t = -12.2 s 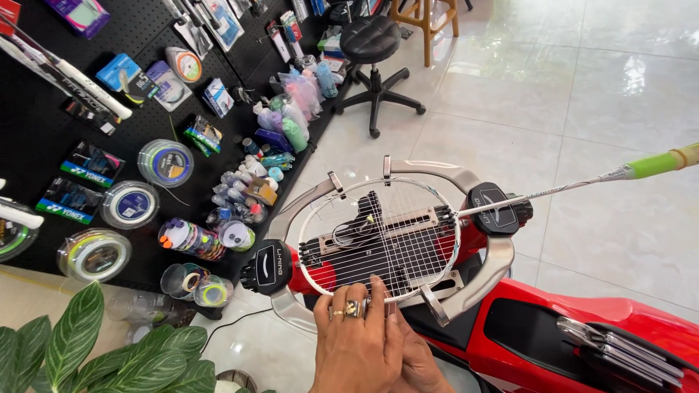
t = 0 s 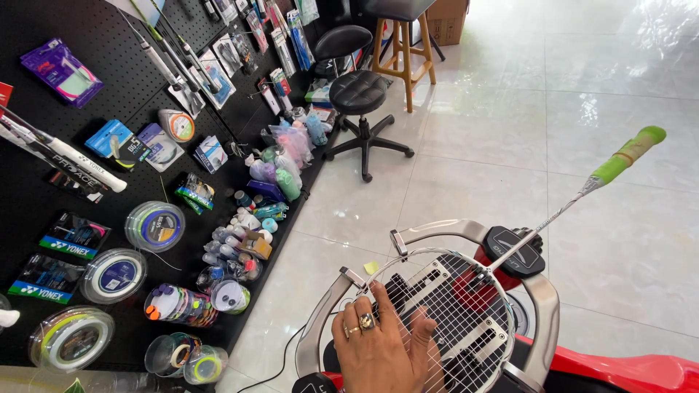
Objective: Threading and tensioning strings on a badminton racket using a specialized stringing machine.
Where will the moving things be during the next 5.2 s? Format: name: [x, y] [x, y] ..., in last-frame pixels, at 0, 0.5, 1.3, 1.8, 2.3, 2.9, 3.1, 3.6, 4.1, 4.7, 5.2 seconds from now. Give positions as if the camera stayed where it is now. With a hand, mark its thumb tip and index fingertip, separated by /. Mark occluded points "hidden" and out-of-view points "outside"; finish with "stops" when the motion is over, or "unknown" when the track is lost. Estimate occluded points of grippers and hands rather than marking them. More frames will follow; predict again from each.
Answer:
white badminton racket with green grip: [450, 309] [437, 311] [415, 315] [408, 302] [413, 306] [412, 305] [412, 304] [412, 304] [415, 307] [420, 320] [420, 320]
thin white racket string: [395, 311] [380, 297] [410, 338] [361, 278] [366, 295] [365, 295] [366, 295] [365, 294] [367, 295] [423, 337] [436, 349]
silver rotating racket mount: [431, 327] [421, 334] [405, 343] stops
left hand: [427, 318]/[373, 287] [392, 293]/[373, 265] [365, 266]/[355, 271] [359, 268]/[359, 279] [360, 287]/[375, 288] [358, 288]/[374, 288] [358, 288]/[374, 288] [358, 288]/[374, 289] [363, 291]/[368, 297] [346, 269]/[349, 273] unknown

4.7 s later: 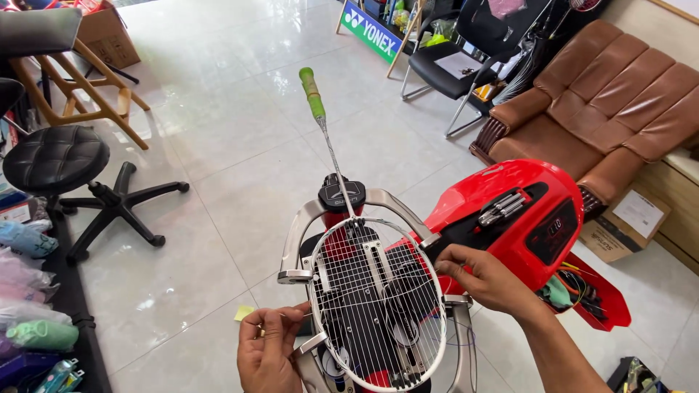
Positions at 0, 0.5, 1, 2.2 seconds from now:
white badminton racket with green grip: [371, 284] [371, 284] [371, 284] [337, 279]
thin white racket string: [377, 293] [377, 296] [452, 251] [443, 243]
silver rotating racket mount: [375, 311] [375, 311] [375, 311] [346, 294]
right hand: [441, 268]/[439, 271] [553, 235]/[548, 236] [562, 203]/[556, 205] [538, 191]/[536, 191]

